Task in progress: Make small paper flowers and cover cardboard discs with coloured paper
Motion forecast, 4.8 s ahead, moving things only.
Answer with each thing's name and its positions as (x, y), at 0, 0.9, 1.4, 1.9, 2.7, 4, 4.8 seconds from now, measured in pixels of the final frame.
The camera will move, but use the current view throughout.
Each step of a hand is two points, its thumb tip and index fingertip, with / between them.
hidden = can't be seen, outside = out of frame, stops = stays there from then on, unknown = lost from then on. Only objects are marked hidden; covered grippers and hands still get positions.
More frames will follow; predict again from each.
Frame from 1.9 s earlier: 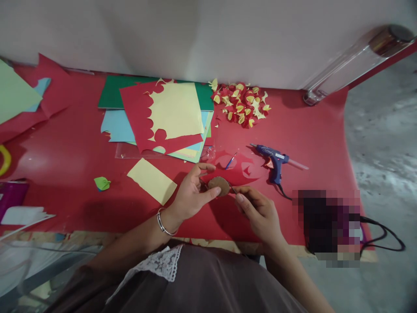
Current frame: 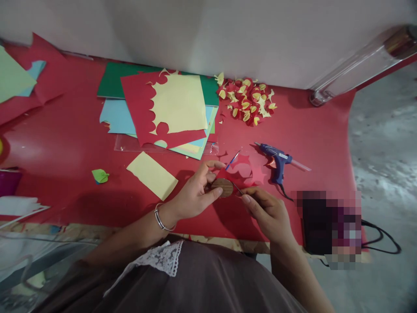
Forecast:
left hand: (226, 191)/(224, 169) (222, 198)/(231, 173) (221, 199)/(233, 174) (222, 199)/(232, 173) (234, 195)/(226, 183) (231, 199)/(229, 195) (233, 193)/(223, 186)
right hand: (242, 196)/(237, 198) (239, 200)/(237, 203) (238, 201)/(237, 205) (240, 203)/(238, 204) (231, 194)/(234, 194) (236, 197)/(235, 207) (234, 195)/(235, 196)

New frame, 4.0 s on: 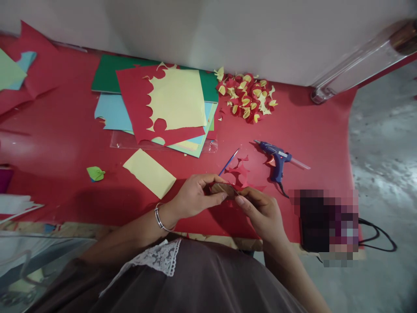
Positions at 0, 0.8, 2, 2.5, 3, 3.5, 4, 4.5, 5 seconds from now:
left hand: (230, 197)/(227, 193) (232, 192)/(222, 184) (233, 192)/(220, 184) (233, 192)/(219, 185) (234, 192)/(220, 186) (234, 194)/(223, 188) (234, 193)/(226, 187) (232, 195)/(227, 189) (228, 201)/(228, 196)
right hand: (234, 196)/(234, 205) (233, 193)/(234, 195) (234, 197)/(232, 201) (237, 198)/(235, 204) (236, 198)/(234, 204) (238, 199)/(236, 205) stops

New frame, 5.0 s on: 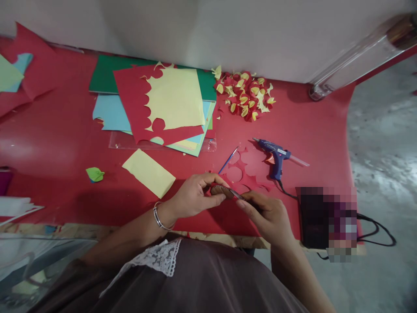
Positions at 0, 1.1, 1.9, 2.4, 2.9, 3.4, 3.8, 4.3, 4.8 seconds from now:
round brown cardboard disc: (222, 190) (222, 188) (222, 186) (224, 195) (221, 199) (222, 199) (221, 201) (222, 199) (227, 187)
small thread snips: (238, 196) (238, 194) (239, 193) (239, 196) (239, 200) (238, 202) (238, 202) (238, 194) (245, 189)
left hand: (228, 199)/(227, 194) (231, 195)/(228, 196) (232, 192)/(225, 195) (235, 203)/(218, 204) (229, 206)/(222, 207) (229, 207)/(222, 208) (227, 209)/(221, 210) (230, 210)/(225, 200) (233, 188)/(225, 187)
right hand: (236, 201)/(236, 207) (237, 197)/(237, 205) (238, 196)/(238, 205) (236, 198)/(234, 205) (236, 203)/(235, 210) (235, 205)/(236, 212) (234, 205)/(235, 213) (229, 199)/(234, 202) (234, 192)/(234, 194)

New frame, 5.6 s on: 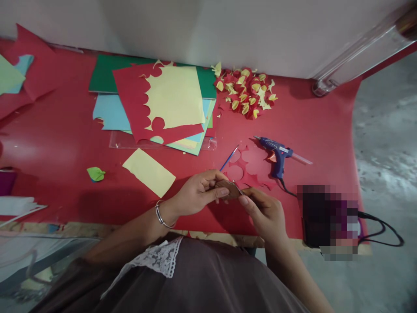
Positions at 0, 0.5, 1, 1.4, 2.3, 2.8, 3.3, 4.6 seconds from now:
round brown cardboard disc: (227, 190) (226, 188) (219, 178) (206, 159) (190, 159) stops
small brown cardboard disc: (206, 176) (206, 176) (206, 176) (206, 176) (205, 179) (224, 198) hidden (239, 187)
small thread snips: (242, 193) (241, 193) (246, 188) (243, 200) (249, 207) (251, 205) (260, 206) (247, 184)
red paper scrap with round cutouts: (247, 173) (247, 173) (247, 173) (247, 173) (247, 173) (247, 173) (247, 177) (237, 171)
left hand: (233, 190)/(228, 189) (233, 191)/(230, 189) (225, 177)/(220, 179) (208, 160)/(205, 163) (206, 181)/(205, 176) (218, 198)/(218, 199) (230, 186)/(233, 182) (237, 188)/(235, 182)
right hand: (239, 195)/(237, 205) (238, 196)/(238, 206) (243, 193)/(243, 202) (237, 205)/(243, 207) (242, 211)/(249, 209) (243, 210)/(246, 210) (249, 209)/(249, 210) (239, 190)/(240, 188)

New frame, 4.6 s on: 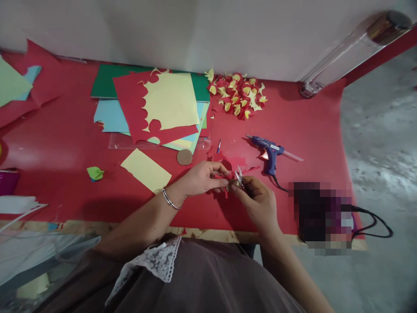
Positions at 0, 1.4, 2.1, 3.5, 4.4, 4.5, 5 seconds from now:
small brown cardboard disc: (231, 183) (233, 180) (237, 179) (234, 174) (239, 180) stops
small thread snips: (240, 181) (250, 181) (251, 179) (248, 183) stops
red paper scrap with round cutouts: (231, 169) (230, 162) (231, 161) (229, 160) (231, 166) stops
left hand: (230, 184)/(228, 178) (237, 177)/(224, 176) (239, 174)/(225, 175) (237, 174)/(222, 167) (244, 180)/(227, 174) stops
right hand: (232, 186)/(234, 185) (238, 180)/(242, 183) (243, 179)/(245, 185) (248, 187)/(241, 196) (248, 188)/(241, 201) stops

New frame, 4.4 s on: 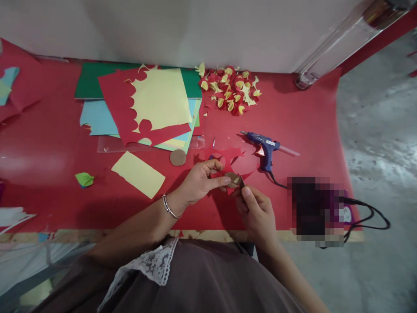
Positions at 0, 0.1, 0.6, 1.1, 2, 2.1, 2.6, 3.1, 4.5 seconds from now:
red paper scrap with round cutouts: (226, 164) (226, 164) (227, 164) (229, 167) (220, 164) (225, 163) (238, 166) (240, 167) (236, 172)
left hand: (238, 180)/(221, 173) (237, 180)/(221, 173) (236, 180)/(223, 174) (232, 183)/(226, 178) (236, 179)/(219, 180) (236, 176)/(217, 179) (239, 183)/(224, 184) (240, 184)/(220, 186) (238, 190)/(222, 193)
right hand: (243, 187)/(237, 201) (243, 187)/(238, 201) (242, 187)/(235, 201) (244, 187)/(237, 198) (237, 183)/(235, 186) (242, 184)/(234, 188) (241, 187)/(235, 198) (241, 187)/(238, 201) (243, 191)/(241, 204)

